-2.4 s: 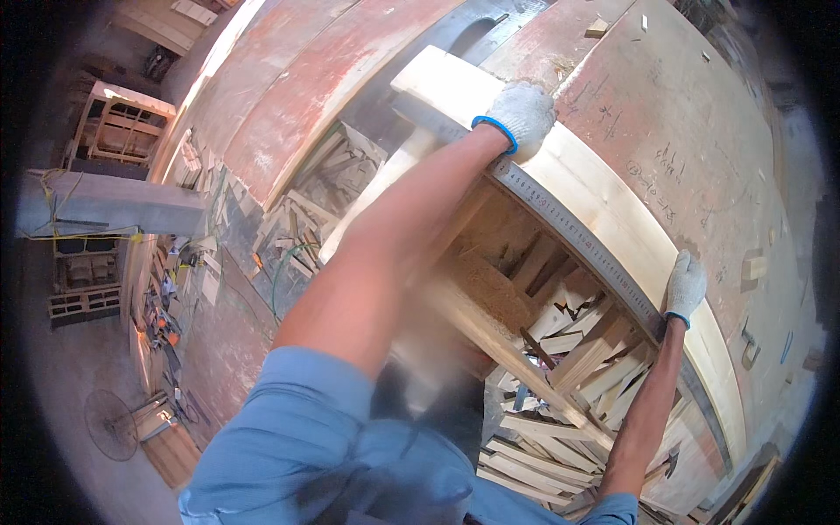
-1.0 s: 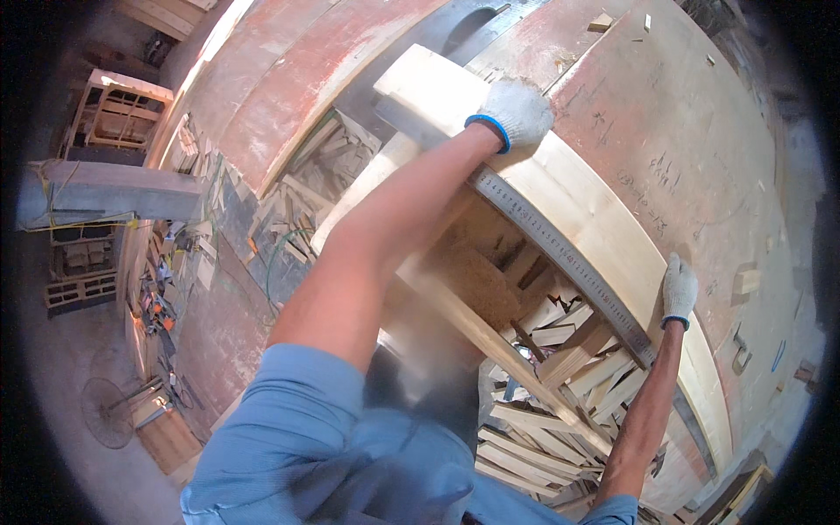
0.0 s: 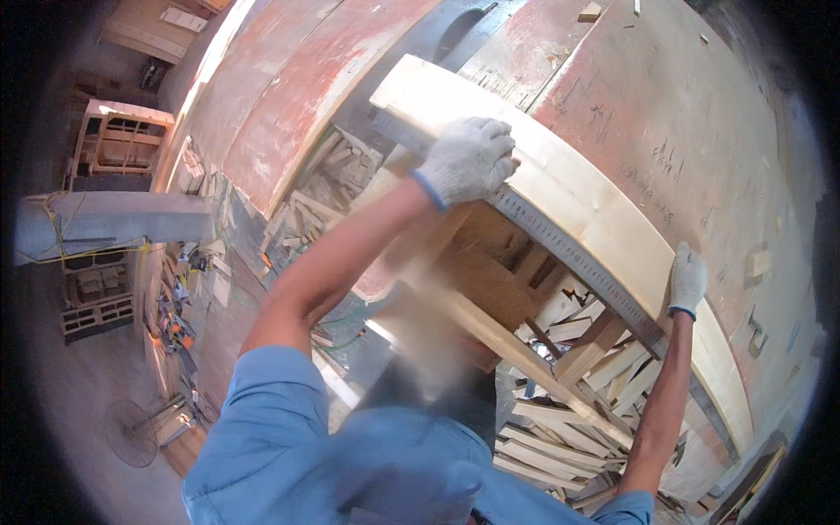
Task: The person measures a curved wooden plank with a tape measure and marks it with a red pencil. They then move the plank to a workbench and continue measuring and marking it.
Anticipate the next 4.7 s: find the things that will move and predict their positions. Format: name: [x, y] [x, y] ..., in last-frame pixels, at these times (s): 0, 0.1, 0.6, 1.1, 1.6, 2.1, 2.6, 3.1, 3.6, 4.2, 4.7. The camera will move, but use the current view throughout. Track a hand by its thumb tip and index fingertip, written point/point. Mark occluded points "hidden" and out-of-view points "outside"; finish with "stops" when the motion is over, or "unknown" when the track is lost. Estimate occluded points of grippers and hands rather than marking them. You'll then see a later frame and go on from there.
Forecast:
long pale wooden plank: [584, 194] [582, 196] [582, 193] [582, 181] [586, 179] [587, 171] [590, 157] [600, 145] [600, 147] [605, 140] [607, 145]
wooden sliding saw frame with metal ruler fence: [567, 252] [567, 252] [551, 245] [556, 227] [561, 219] [564, 209] [570, 194] [585, 171] stops
left hand: [512, 166]/[503, 151] [505, 173]/[501, 154] [510, 170]/[508, 154] [514, 159]/[512, 143] [519, 155]/[515, 147] [526, 147]/[522, 133] [534, 140]/[526, 134] [544, 124]/[540, 112] [546, 123]/[538, 111] [550, 117]/[535, 117] [549, 110]/[539, 109]
right hand: [682, 246]/[682, 259] [690, 248]/[689, 260] [660, 307]/[667, 290] [664, 299]/[670, 284] [669, 295]/[674, 278] [671, 289]/[677, 272] [678, 282]/[684, 270] [688, 268]/[695, 255] [687, 262]/[692, 250] [690, 257]/[694, 245] [690, 253]/[695, 243]

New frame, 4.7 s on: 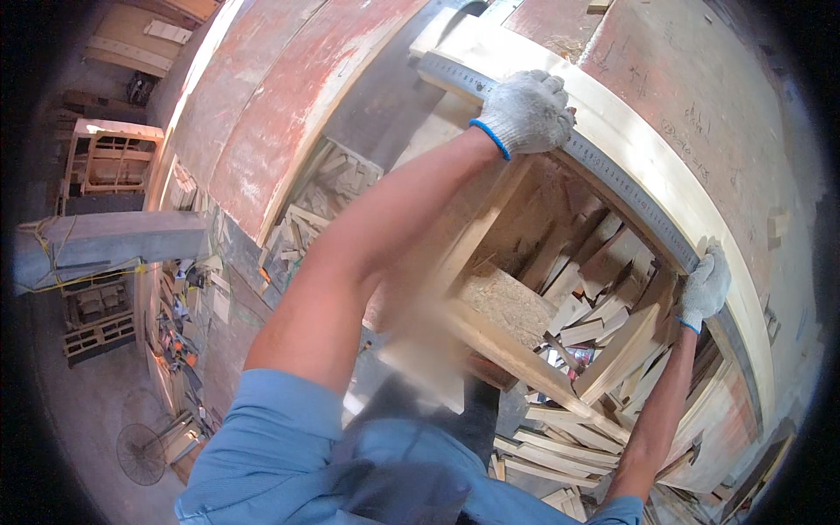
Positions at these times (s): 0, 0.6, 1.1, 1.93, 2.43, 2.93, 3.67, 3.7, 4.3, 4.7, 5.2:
long pale wooden plank: [627, 144] [628, 137] [627, 136] [615, 181] [600, 202] [593, 198] [600, 190] [601, 191] [621, 194] [624, 197] [620, 200]
wooden sliding saw frame with metal ruler fence: [617, 181] [623, 178] [624, 183] [607, 240] [591, 260] [587, 268] stops
left hand: [567, 108]/[556, 106] [569, 106]/[561, 99] [566, 105]/[550, 105] [541, 149]/[523, 152] [521, 174]/[506, 176] [520, 180]/[502, 185] [486, 147]/[482, 142] [482, 149]/[480, 143] [490, 102]/[493, 106] stops
right hand: [711, 256]/[714, 245] [729, 228]/[733, 222] [724, 207]/[724, 214] [709, 241]/[709, 251] [703, 261]/[702, 269] [705, 258]/[702, 269] [708, 249]/[703, 261] [708, 249]/[703, 260] [712, 260]/[712, 254] [718, 351]/[712, 353] [709, 324]/[705, 319]

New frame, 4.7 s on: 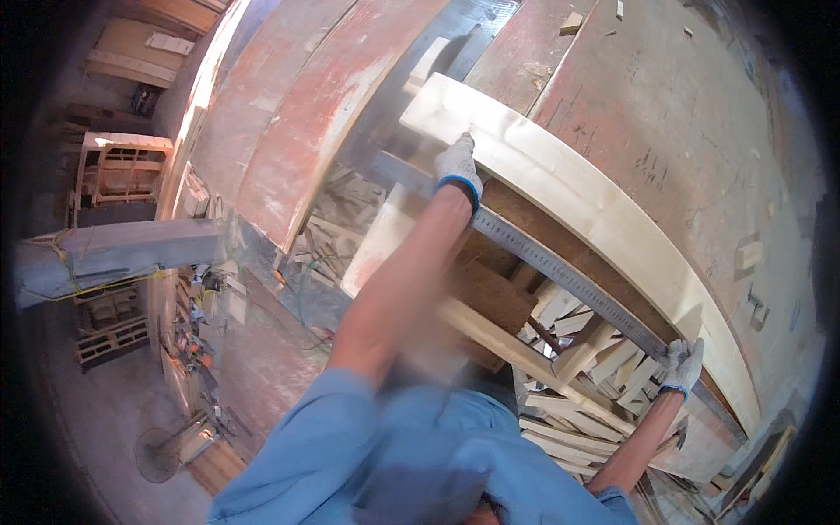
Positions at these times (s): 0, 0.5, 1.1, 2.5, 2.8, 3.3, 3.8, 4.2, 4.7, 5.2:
left hand: [467, 130]/[470, 134] [468, 129]/[471, 131] [475, 134]/[481, 137] [462, 144]/[472, 153] [464, 143]/[467, 149] [465, 155]/[456, 151] [470, 146]/[463, 149] [458, 134]/[464, 146] [457, 140]/[464, 151] [459, 144]/[461, 148]
right hand: [695, 340]/[690, 341] [689, 315]/[686, 310] [697, 317]/[692, 307] [703, 309]/[695, 308] [701, 315]/[694, 309] [697, 315]/[689, 309] [679, 317]/[687, 311] [691, 304]/[698, 304] [701, 310]/[692, 305] [698, 313]/[691, 308]

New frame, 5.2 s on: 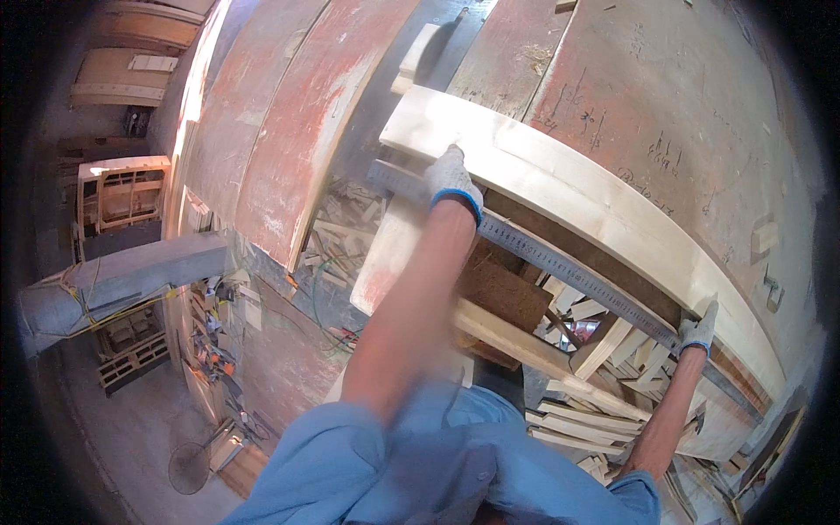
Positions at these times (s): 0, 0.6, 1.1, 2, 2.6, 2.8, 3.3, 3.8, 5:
wooden sliding saw frame with metal ruler fence: [562, 266] [562, 266] [562, 266] [564, 276] [536, 300] stops
right hand: [714, 299]/[707, 292] [717, 300]/[708, 296] [714, 302]/[706, 296] [659, 302]/[657, 312] [702, 305]/[700, 296] [707, 304]/[704, 293] stops

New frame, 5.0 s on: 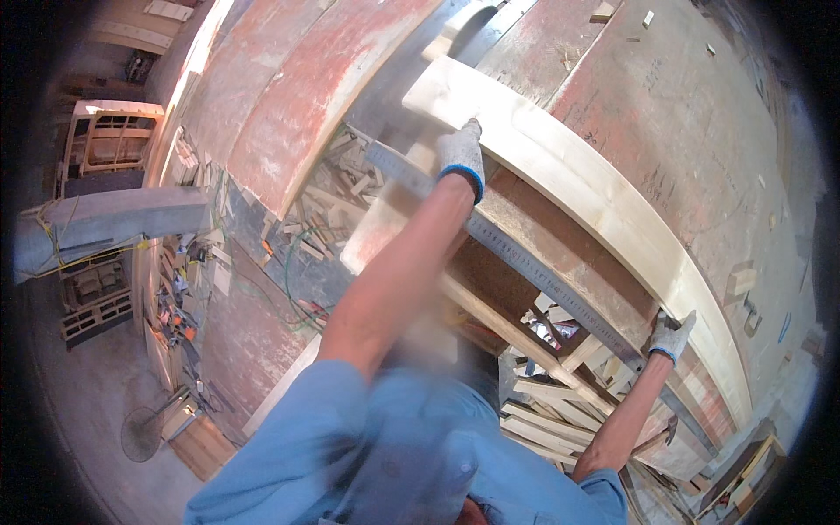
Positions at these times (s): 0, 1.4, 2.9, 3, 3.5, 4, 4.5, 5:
long pale wooden plank: [593, 192] [603, 179] [614, 162] [614, 163] [596, 181] [604, 166] [611, 159] [598, 176]
left hand: [478, 116]/[479, 131] [484, 101]/[485, 111] [502, 81]/[493, 92] [500, 82]/[495, 92] [481, 110]/[485, 120] [492, 90]/[494, 101] [500, 80]/[502, 89] [488, 102]/[488, 104]
right hand: [694, 312]/[684, 305] [697, 304]/[689, 299] [704, 292]/[696, 286] [705, 294]/[695, 286] [698, 309]/[687, 303] [704, 300]/[692, 294] [705, 298]/[693, 290] [698, 310]/[688, 305]

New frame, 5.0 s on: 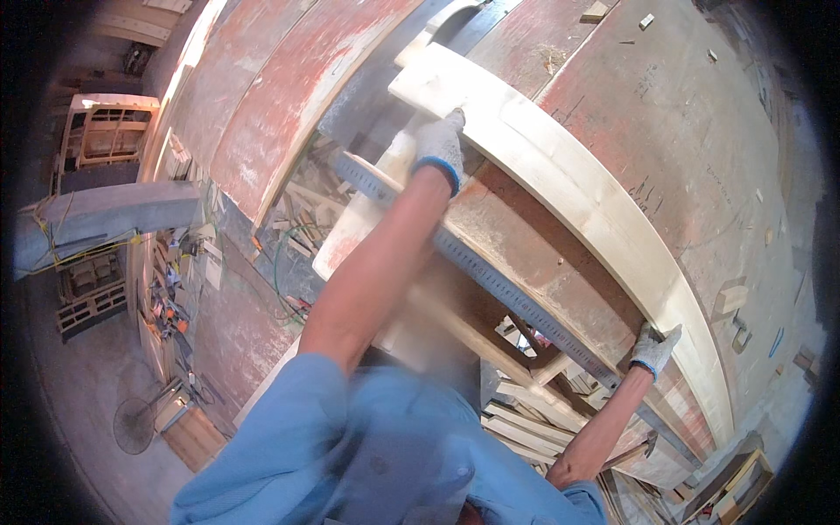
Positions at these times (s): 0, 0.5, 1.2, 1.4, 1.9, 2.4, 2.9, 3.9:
long pale wooden plank: [580, 186] [590, 169] [602, 161] [603, 160] [606, 158] [582, 184] [596, 163] [591, 171]
left hand: [462, 109]/[465, 110] [478, 89]/[474, 92] [484, 73]/[483, 83] [483, 69]/[483, 80] [492, 74]/[478, 72] [465, 101]/[457, 94] [481, 80]/[471, 72] [477, 87]/[466, 80]
right hand: [683, 327]/[673, 320] [691, 316]/[678, 307] [695, 310]/[680, 301] [694, 307]/[684, 299] [696, 305]/[684, 296] [682, 325]/[673, 317] [689, 309]/[680, 302] [688, 315]/[676, 304]

